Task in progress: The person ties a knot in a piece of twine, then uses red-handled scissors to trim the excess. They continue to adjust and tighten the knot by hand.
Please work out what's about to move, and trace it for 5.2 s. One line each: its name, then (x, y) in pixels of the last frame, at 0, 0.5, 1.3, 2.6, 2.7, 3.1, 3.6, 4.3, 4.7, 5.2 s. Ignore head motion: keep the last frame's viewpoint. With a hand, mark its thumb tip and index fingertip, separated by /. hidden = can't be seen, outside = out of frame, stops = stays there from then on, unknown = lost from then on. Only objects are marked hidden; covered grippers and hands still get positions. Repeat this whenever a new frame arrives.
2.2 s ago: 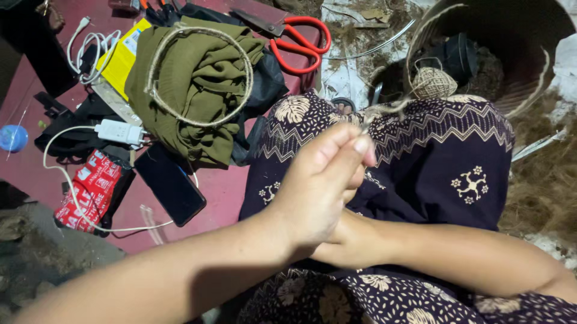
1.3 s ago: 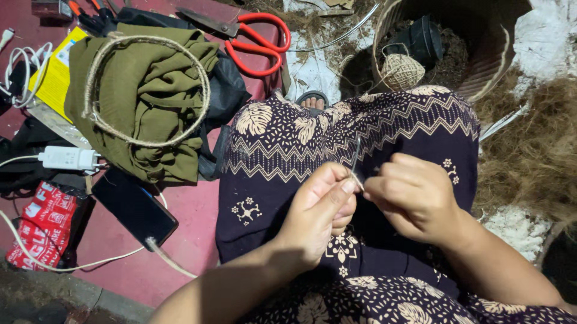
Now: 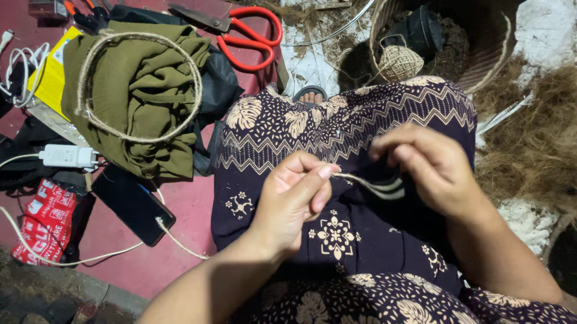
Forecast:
twine-wrapped metal wire: (337, 175) (337, 178) (348, 209) (355, 221) (355, 221) (344, 204) (356, 220) (349, 210) (357, 225) (342, 200)
left hand: (328, 170)/(333, 172) (330, 177)/(332, 181) (341, 213)/(336, 217) (349, 227)/(344, 233) (350, 225)/(346, 230) (334, 205)/(335, 217) (351, 225)/(345, 240) (339, 210)/(333, 235) (353, 234)/(344, 251) (336, 202)/(334, 221)
right hand: (398, 151)/(378, 146) (350, 184)/(345, 187) (347, 179)/(345, 182) (356, 194)/(354, 195) (357, 199)/(353, 199) (369, 214)/(373, 213) (360, 193)/(360, 192) (365, 211)/(369, 210) (360, 192)/(361, 190) (357, 226)/(363, 222)

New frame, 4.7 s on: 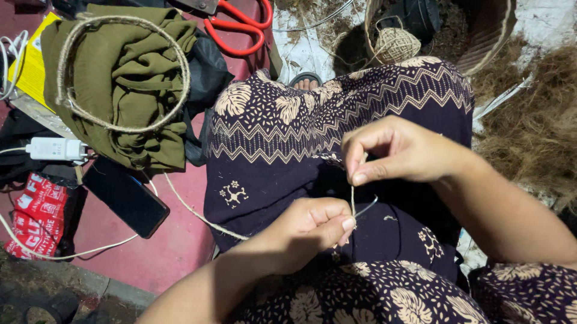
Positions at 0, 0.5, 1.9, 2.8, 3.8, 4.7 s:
twine-wrapped metal wire: (354, 216) (338, 191) (348, 191) (347, 187) (327, 190) (329, 179)
left hand: (350, 225)/(342, 243) (332, 193)/(331, 213) (340, 197)/(329, 222) (340, 190)/(328, 219) (336, 176)/(331, 204) (332, 165)/(333, 191)
right hand: (355, 183)/(357, 181) (353, 217)/(359, 213) (359, 185)/(362, 182) (356, 188)/(360, 182) (351, 169)/(349, 167) (356, 172)/(350, 166)

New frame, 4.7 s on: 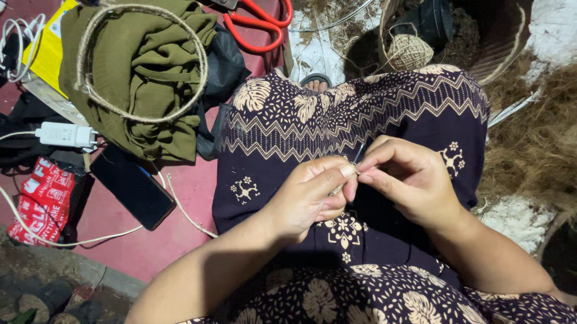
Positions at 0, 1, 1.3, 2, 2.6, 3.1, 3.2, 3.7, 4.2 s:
twine-wrapped metal wire: (343, 182) (351, 165) (323, 196) (347, 156) (357, 160) (342, 142) (344, 135) (346, 108) (335, 113)
loose strand of the jute twine ball: (350, 59) (350, 59) (350, 59) (350, 59) (350, 59) (350, 59) (350, 59) (350, 59) (374, 14)
left hand: (347, 168)/(346, 194) (346, 173)/(359, 174) (342, 159)/(356, 168) (347, 161)/(345, 161) (353, 169)/(350, 168) (361, 118)/(354, 120) (362, 109)/(356, 113) (349, 94)/(343, 97) (350, 103)/(337, 102)
right hand: (370, 176)/(364, 170) (364, 159)/(361, 159) (361, 157)/(360, 154) (357, 164)/(354, 164) (363, 169)/(368, 167) (377, 189)/(356, 177) (379, 175)/(359, 176) (345, 123)/(346, 115) (349, 79)/(349, 67)

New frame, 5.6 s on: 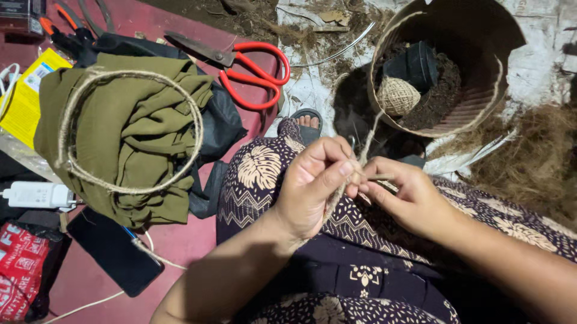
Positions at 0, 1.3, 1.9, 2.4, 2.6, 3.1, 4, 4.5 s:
twine-wrapped metal wire: (335, 198) (324, 209) (327, 210) (327, 207) (337, 174) (330, 168) (324, 176) (325, 180)
loose strand of the jute twine ball: (370, 140) (339, 125) (348, 122) (353, 123) (353, 119) (360, 116) (375, 113) (372, 112)
left hand: (350, 166)/(346, 172) (334, 172)/(333, 177) (341, 167)/(336, 172) (340, 168)/(335, 172) (340, 167)/(336, 166) (334, 163)/(351, 151) (343, 162)/(343, 158) (346, 167)/(348, 160)
right hand: (363, 185)/(359, 180) (365, 193)/(366, 182) (363, 187)/(359, 179) (369, 186)/(365, 179) (377, 173)/(372, 169) (370, 164)/(363, 160) (365, 175)/(370, 168) (361, 165)/(366, 161)

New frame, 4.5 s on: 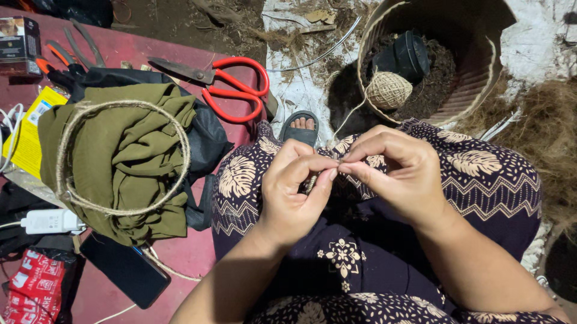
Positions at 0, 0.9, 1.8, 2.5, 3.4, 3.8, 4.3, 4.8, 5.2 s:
twine-wrapped metal wire: (312, 183) (312, 176) (307, 173) (319, 174) (316, 176) (315, 173) (322, 175) (331, 168) (326, 179)
loose strand of the jute twine ball: (345, 120) (330, 128) (327, 133) (329, 131) (327, 131) (328, 131) (327, 128) (343, 120) (344, 120)
right hand: (347, 168)/(351, 164) (347, 162)/(346, 156) (334, 167)/(334, 154) (349, 170)/(350, 162) (345, 167)/(345, 166) (338, 170)/(346, 166) (336, 172)/(345, 169) (347, 166)/(351, 162) (341, 180)/(360, 184)

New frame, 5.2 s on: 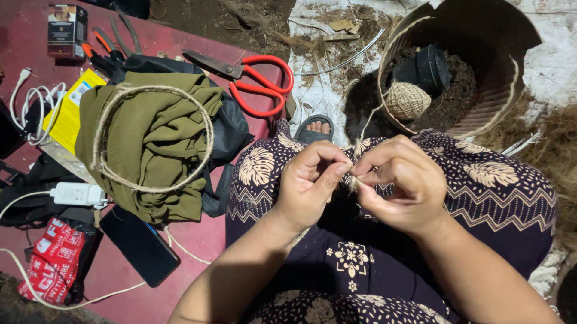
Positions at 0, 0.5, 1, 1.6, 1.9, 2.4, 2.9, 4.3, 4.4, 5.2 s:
twine-wrapped metal wire: (345, 178) (347, 172) (344, 168) (331, 171) (324, 169) (327, 174) (327, 177) (328, 170) stops
loose strand of the jute twine ball: (368, 121) (370, 121) (371, 120) (374, 122) (381, 124) (382, 120) stops
left hand: (343, 166)/(344, 165) (349, 166)/(349, 162) (349, 168)/(348, 165) (350, 165)/(352, 161) (343, 158)/(343, 158) (348, 164)/(353, 157) (352, 167)/(352, 167) (348, 163)/(350, 156) (348, 167)/(349, 158) (342, 164)/(341, 160)
right hand: (359, 180)/(379, 184) (358, 165)/(375, 177) (363, 169)/(361, 162) (367, 167)/(368, 162) (379, 161)/(379, 159) (362, 164)/(361, 165) (362, 166)/(367, 163) (355, 170)/(369, 172) (356, 169)/(370, 171) (358, 172)/(365, 167)

